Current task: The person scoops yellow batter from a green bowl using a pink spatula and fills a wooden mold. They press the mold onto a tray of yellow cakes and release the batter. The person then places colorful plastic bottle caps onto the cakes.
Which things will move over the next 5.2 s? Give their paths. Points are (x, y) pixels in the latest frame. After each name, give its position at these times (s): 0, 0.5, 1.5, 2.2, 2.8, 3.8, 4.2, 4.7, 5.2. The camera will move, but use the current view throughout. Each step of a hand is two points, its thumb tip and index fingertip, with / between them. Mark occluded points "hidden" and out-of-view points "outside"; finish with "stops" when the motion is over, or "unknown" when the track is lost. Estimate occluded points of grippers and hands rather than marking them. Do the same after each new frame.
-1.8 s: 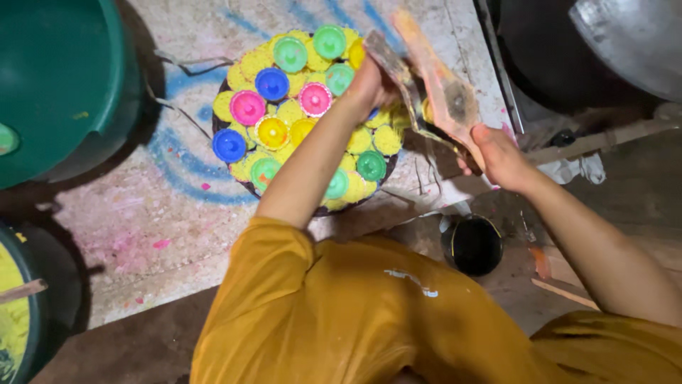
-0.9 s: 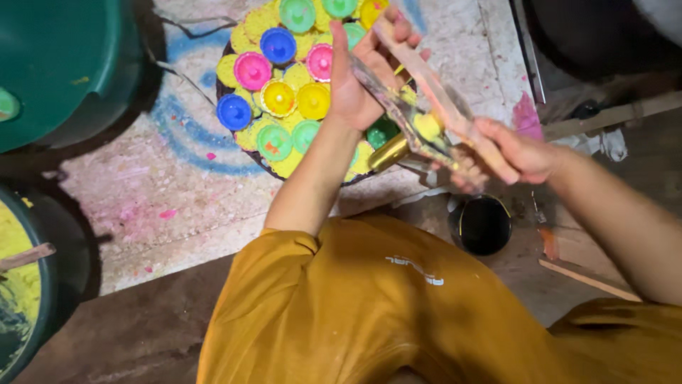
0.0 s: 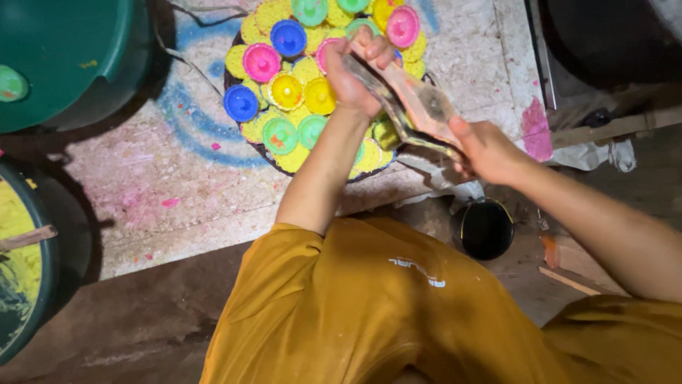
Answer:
wooden dough press with brass tube: (416, 109) (418, 98) (447, 79) (360, 66) (372, 51) (473, 80) (510, 97) (273, 310) outside
left hand: (345, 38)/(362, 48) (350, 24)/(366, 35) (386, 128)/(379, 87) outside/(285, 19) (304, 11)/(332, 22) (350, 127)/(341, 62) (360, 125)/(354, 52) (355, 311)/(354, 297) outside
right hand: (458, 119)/(460, 161) (459, 110)/(463, 148) (490, 104)/(473, 128) (397, 67)/(417, 97) (412, 59)/(423, 90) (504, 132)/(460, 133) (526, 154)/(477, 145) (329, 342)/(322, 270) outside

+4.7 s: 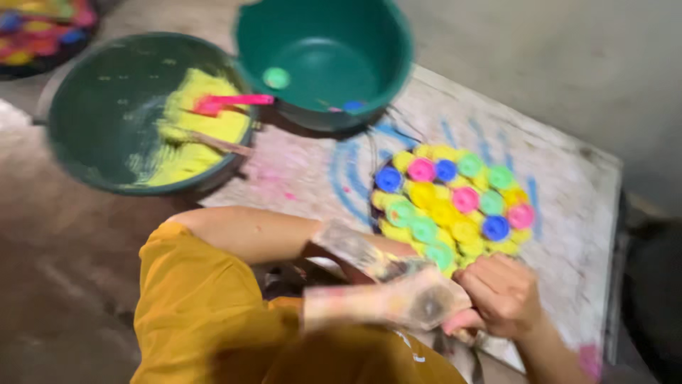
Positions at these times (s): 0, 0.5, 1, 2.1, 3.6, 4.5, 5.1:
wooden dough press with brass tube: (400, 283) (199, 254) (137, 109) (88, 122) (172, 110) (126, 89) (145, 85)
long wooden spatula stick: (211, 142) (211, 142) (211, 142) (236, 147) (233, 119) (177, 80) (224, 128)
left hand: (450, 329)/(458, 318) (194, 229)/(204, 226) (132, 152)/(140, 137) (102, 130)/(71, 109) (185, 139)/(159, 90) (149, 99)/(100, 59) (157, 90)/(129, 60)
right hand: (435, 325)/(460, 278) (229, 223)/(241, 243) (213, 87)/(196, 48) (228, 156)/(228, 154) (194, 128)/(192, 123) (189, 100)/(162, 74) (213, 131)/(208, 120)

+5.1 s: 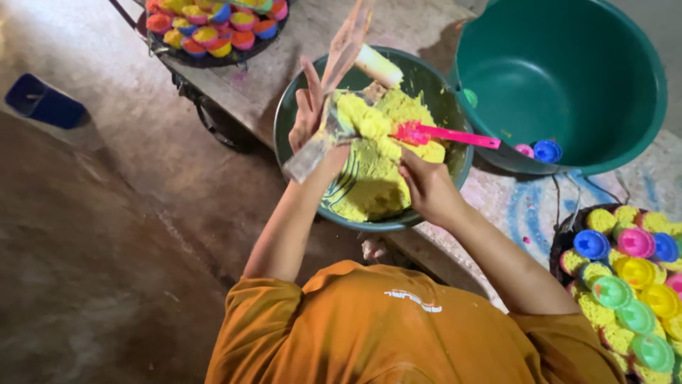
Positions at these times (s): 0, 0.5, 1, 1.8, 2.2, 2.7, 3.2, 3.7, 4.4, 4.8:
wooden dough press with brass tube: (339, 107) (282, 78) (506, 210) outside outside outside outside outside outside outside
long wooden spatula stick: (405, 162) (402, 170) (421, 190) stops
left hand: (347, 112)/(334, 80) (311, 99)/(306, 89) (454, 247)/(470, 238) (661, 328)/outside outside outside outside outside (609, 323)/(654, 319) outside
right hand: (402, 170)/(399, 156) (407, 178)/(399, 156) (626, 194)/(571, 129) outside outside outside outside outside outside outside

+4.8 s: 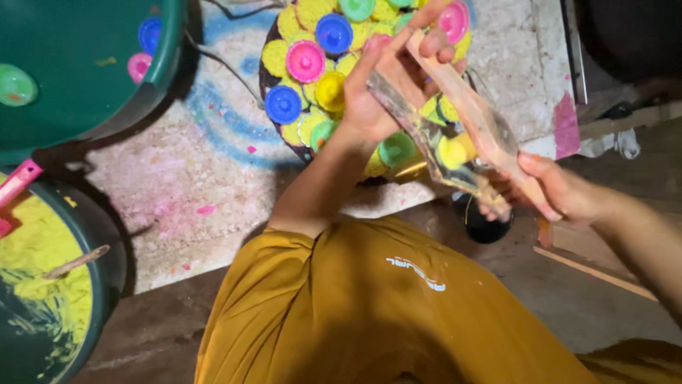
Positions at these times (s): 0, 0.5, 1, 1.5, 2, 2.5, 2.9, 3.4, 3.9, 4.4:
wooden dough press with brass tube: (458, 141) (440, 126) (434, 121) (437, 109) (442, 108) (456, 92) (377, 86) (368, 80) (371, 72) (393, 73)
left hand: (372, 39)/(434, 19) (361, 46)/(377, 52) (359, 37)/(377, 39) (359, 25)/(374, 29) (367, 24)/(411, 30) (378, 89)/(370, 40) outside/(289, 11) (251, 0)/(281, 25) outside/(287, 18) (288, 6)/outside
right hand: (518, 151)/(474, 183) (487, 150)/(484, 186) (484, 137)/(482, 181) (478, 129)/(480, 175) (492, 133)/(480, 169) (504, 121)/(479, 158) (426, 76)/(434, 128) (401, 89)/(416, 119) (411, 83)/(425, 108) (444, 86)/(450, 123)

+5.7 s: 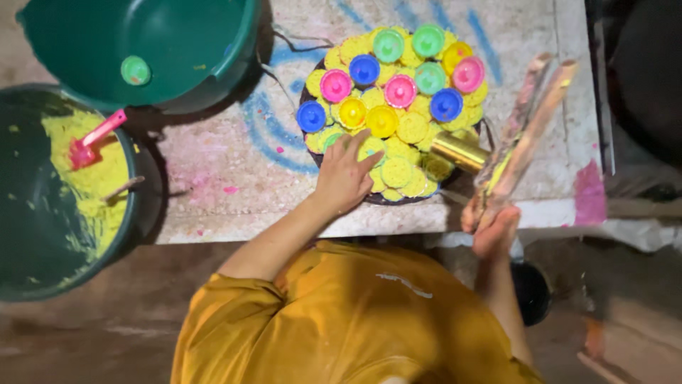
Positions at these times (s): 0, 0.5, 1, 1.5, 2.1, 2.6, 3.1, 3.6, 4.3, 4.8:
wooden dough press with brass tube: (511, 155) (325, 317) outside outside outside outside outside outside outside outside
long wooden spatula stick: (123, 189) (123, 189) (123, 189) (123, 189) (116, 194) (112, 218) (97, 218) outside outside outside
left hand: (368, 178)/(384, 148) (394, 324)/(398, 300) outside (8, 345)/(28, 323) outside outside outside (22, 245)/outside outside outside
right hand: (524, 214)/(477, 198) (365, 321)/(377, 263) outside/(139, 365) outside (97, 209)/(90, 202) (98, 233)/(97, 226) (77, 242)/(82, 233) outside outside outside

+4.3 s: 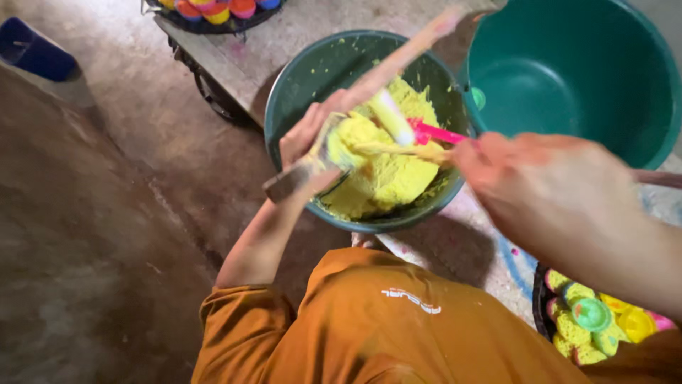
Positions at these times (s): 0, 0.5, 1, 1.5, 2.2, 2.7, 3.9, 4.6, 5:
wooden dough press with brass tube: (346, 128) (353, 124) (338, 110) (342, 94) (350, 64) (361, 49) outside (680, 321) (670, 317)
long wooden spatula stick: (506, 163) (515, 162) (539, 140) (536, 146) (419, 129) (414, 181) stops
left hand: (360, 141)/(356, 96) (359, 134)/(354, 87) (352, 124)/(346, 83) (360, 115)/(348, 80) (359, 87)/(353, 44) (369, 104)/(367, 78) outside (655, 233)/outside (655, 230)/(679, 242)
right hand: (473, 174)/(480, 169) (487, 178)/(480, 168) (509, 147)/(503, 140) (498, 153)/(480, 134) (414, 133)/(416, 139) (433, 162)/(438, 122) outside outside outside

